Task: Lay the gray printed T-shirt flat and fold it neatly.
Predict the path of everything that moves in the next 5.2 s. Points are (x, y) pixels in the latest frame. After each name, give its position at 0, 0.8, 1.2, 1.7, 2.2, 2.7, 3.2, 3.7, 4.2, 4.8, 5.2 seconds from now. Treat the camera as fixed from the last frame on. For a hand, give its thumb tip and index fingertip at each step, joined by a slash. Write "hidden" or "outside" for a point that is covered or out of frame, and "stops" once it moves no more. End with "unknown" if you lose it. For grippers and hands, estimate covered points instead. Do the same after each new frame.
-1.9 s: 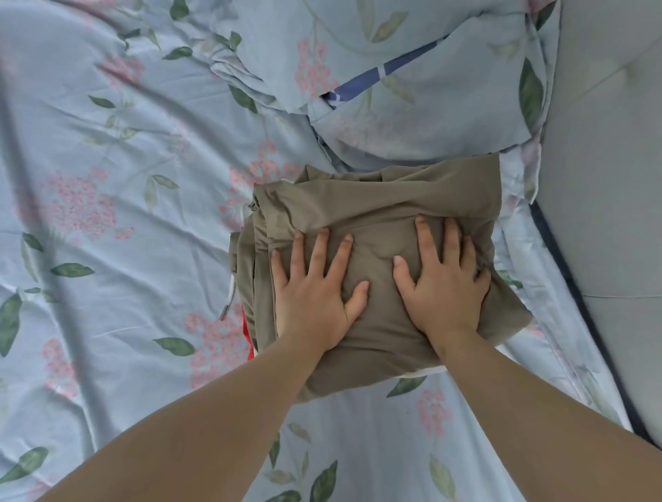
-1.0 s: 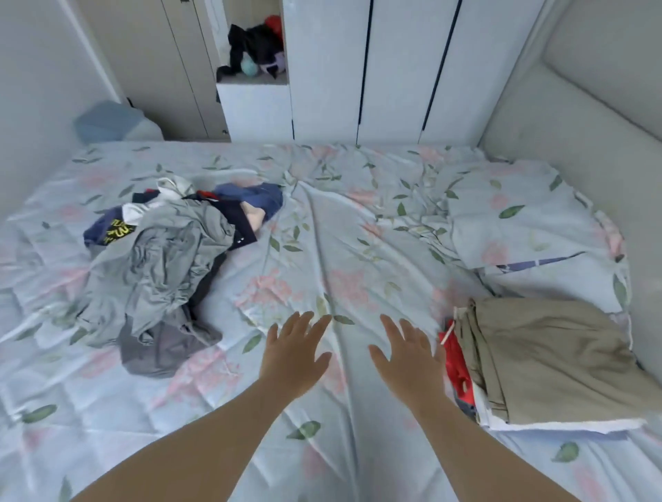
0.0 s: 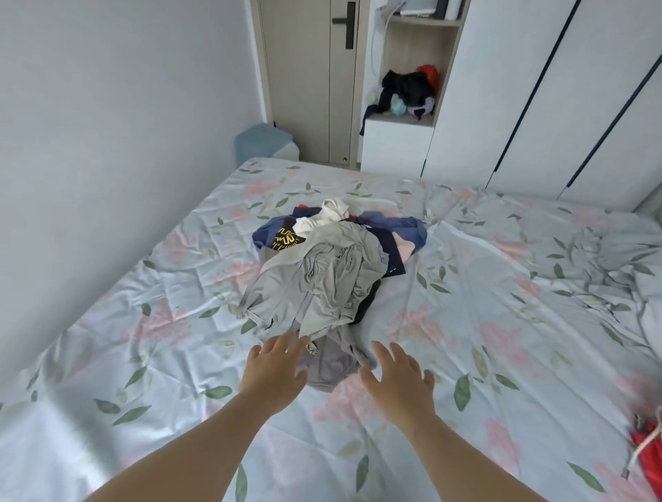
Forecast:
gray printed T-shirt: (333, 359) (327, 362) (330, 339) (428, 374) (568, 383) (542, 413) (599, 478) (563, 436) (547, 422) (513, 415) (498, 443)
left hand: (307, 364)/(308, 329) (297, 357)/(302, 339) (332, 342)/(333, 310) (446, 320)/(430, 320) (574, 194)/(604, 220) (564, 212)/(575, 242) (581, 248)/(604, 257) (605, 327)/(583, 306) (452, 315)/(465, 310) (419, 305)/(414, 305) (379, 342)/(386, 324)
right hand: (363, 362)/(371, 337) (349, 344)/(345, 348) (352, 304)/(344, 304) (473, 289)/(464, 301) (661, 266)/outside outside outside outside outside outside outside

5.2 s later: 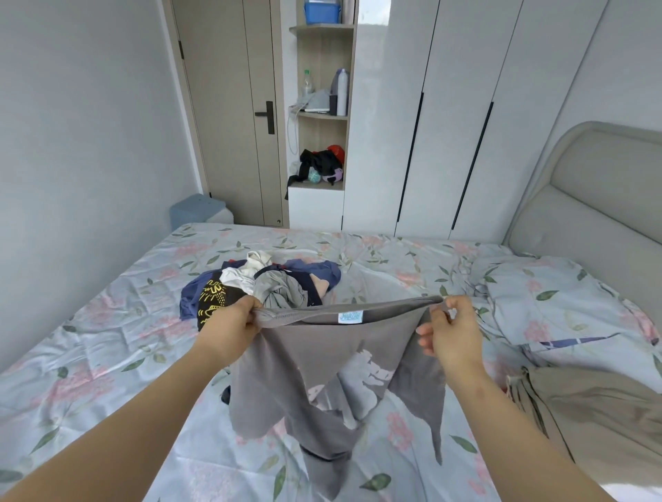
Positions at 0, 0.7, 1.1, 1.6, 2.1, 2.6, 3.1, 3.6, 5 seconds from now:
gray printed T-shirt: (339, 381) (251, 489) outside (362, 437) (368, 393) (367, 427) (363, 425) (365, 421) (365, 450)
left hand: (252, 322)/(258, 310) (128, 287)/(117, 301) (154, 273)/(142, 285) (291, 313)/(286, 320) (336, 307)/(330, 297) (294, 374)/(290, 361) (291, 366)/(292, 367) (264, 328)/(260, 326) (369, 432)/(362, 406)
right hand: (438, 310)/(439, 309) (504, 344)/(516, 381) (542, 337)/(552, 367) (455, 333)/(457, 341) (422, 311)/(423, 311) (350, 404)/(352, 391) (351, 409)/(352, 392) (347, 409)/(352, 391) (455, 428)/(452, 424)

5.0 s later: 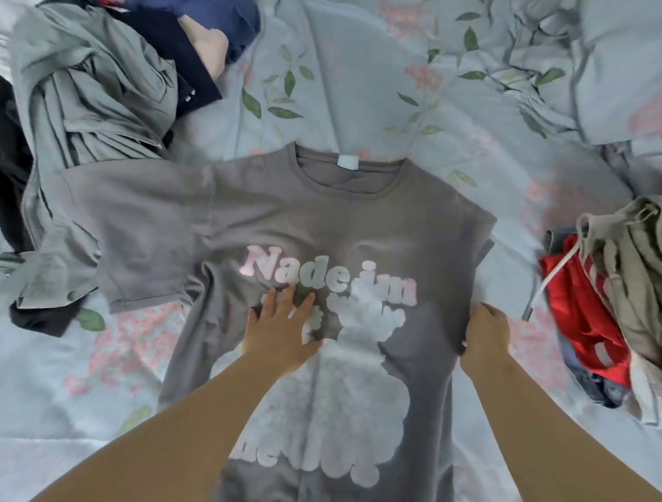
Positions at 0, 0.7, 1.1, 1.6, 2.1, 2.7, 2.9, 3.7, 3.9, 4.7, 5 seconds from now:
gray printed T-shirt: (316, 352) (308, 346) (315, 351) (309, 365) (310, 389) (313, 391) (316, 381) (313, 391) (299, 399) (314, 391) (308, 389)
left hand: (320, 332)/(309, 288) (312, 328)/(308, 286) (312, 327)/(307, 285) (364, 384)/(355, 337) (354, 464)/(349, 411) outside/(344, 460) outside/(312, 476) (179, 495)/outside (67, 501)/outside outside (127, 404)/(121, 397)
right hand: (469, 312)/(463, 303) (422, 286)/(441, 291) (580, 306)/(596, 284) (475, 373)/(485, 387) (438, 432)/(430, 419) outside outside outside/(290, 501) outside (285, 488)/(291, 494) (272, 387)/(288, 353)

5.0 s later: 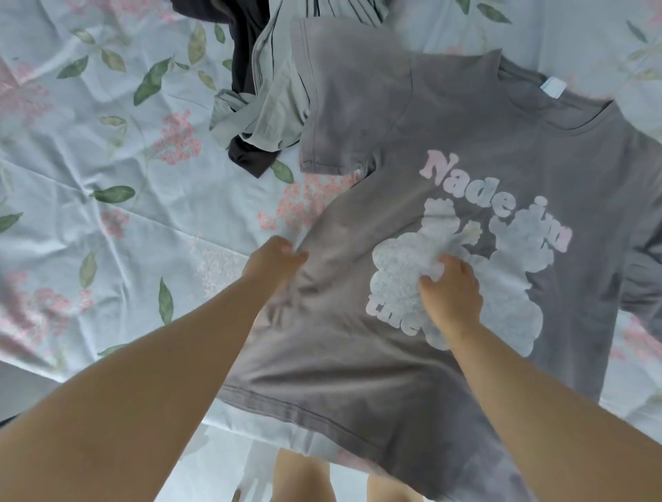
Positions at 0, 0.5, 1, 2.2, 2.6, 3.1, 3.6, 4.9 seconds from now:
gray printed T-shirt: (460, 285) (461, 273) (473, 272) (477, 277) (480, 271) (473, 268) (481, 254) (418, 259)
left hand: (304, 249)/(291, 243) (336, 124)/(317, 131) (453, 117)/(459, 62) (492, 236)/(486, 203) (516, 191)/(495, 178) (547, 214)/(554, 199) (634, 247)/(599, 214) (401, 178)/(413, 135)
right hand: (426, 274)/(440, 253) (402, 250)/(424, 221) (483, 235)/(480, 228) outside (619, 260)/(617, 256) (595, 288)/(596, 284) (585, 320)/(585, 313) (403, 310)/(398, 317)

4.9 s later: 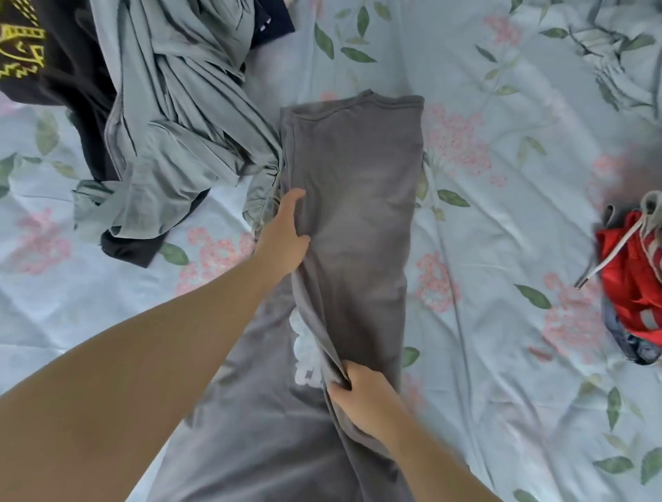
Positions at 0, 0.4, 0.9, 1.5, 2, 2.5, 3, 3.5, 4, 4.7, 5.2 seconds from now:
gray printed T-shirt: (336, 316) (315, 318) (306, 341) (301, 341) (320, 366) (325, 417) (341, 384) (338, 280) (344, 314) (347, 329) (353, 258)
left hand: (302, 234)/(303, 189) (278, 288)/(257, 254) (232, 388)/(233, 362) (203, 429)/(192, 440) (233, 499)/(234, 474) outside (241, 428)/(229, 379) (268, 317)/(233, 291) (274, 397)/(258, 363) (309, 282)/(305, 250) (303, 155)/(287, 123)
right hand: (331, 377)/(329, 383) (242, 415)/(252, 404) outside (340, 473)/(348, 494) outside outside (426, 471)/(433, 489) (399, 342)/(434, 326) (391, 402)/(393, 409) (413, 306)/(413, 299) (461, 182)/(476, 164)

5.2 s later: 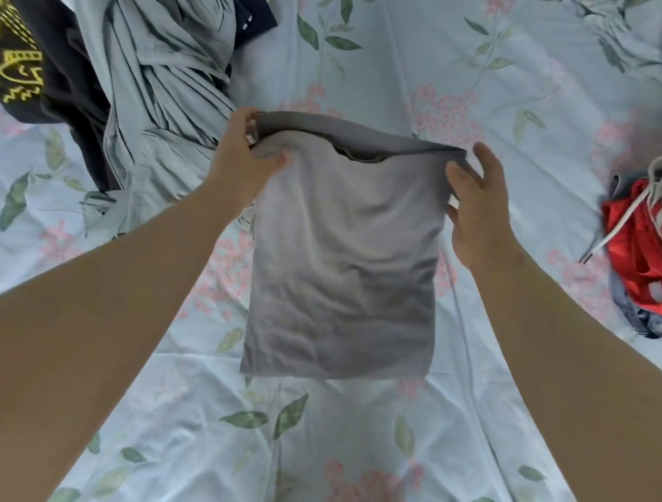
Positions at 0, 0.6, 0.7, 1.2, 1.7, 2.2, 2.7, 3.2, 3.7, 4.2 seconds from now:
gray printed T-shirt: (344, 248) (338, 265) (337, 264) (338, 267) (349, 286) (342, 400) (338, 392) (410, 462) outside outside
left hand: (288, 151)/(269, 122) (286, 327)/(277, 322) (288, 317)/(269, 308) (288, 249)/(288, 245) (269, 270)/(261, 283) (289, 369)/(271, 353) (292, 335)/(267, 339) (327, 345)/(324, 356) (574, 420)/(541, 411) outside
right hand: (445, 166)/(461, 145) (404, 335)/(411, 358) (403, 329)/(416, 344) (407, 247)/(402, 250) (454, 284)/(449, 302) (409, 385)/(419, 380) (413, 354)/(426, 362) (485, 395)/(476, 402) outside outside

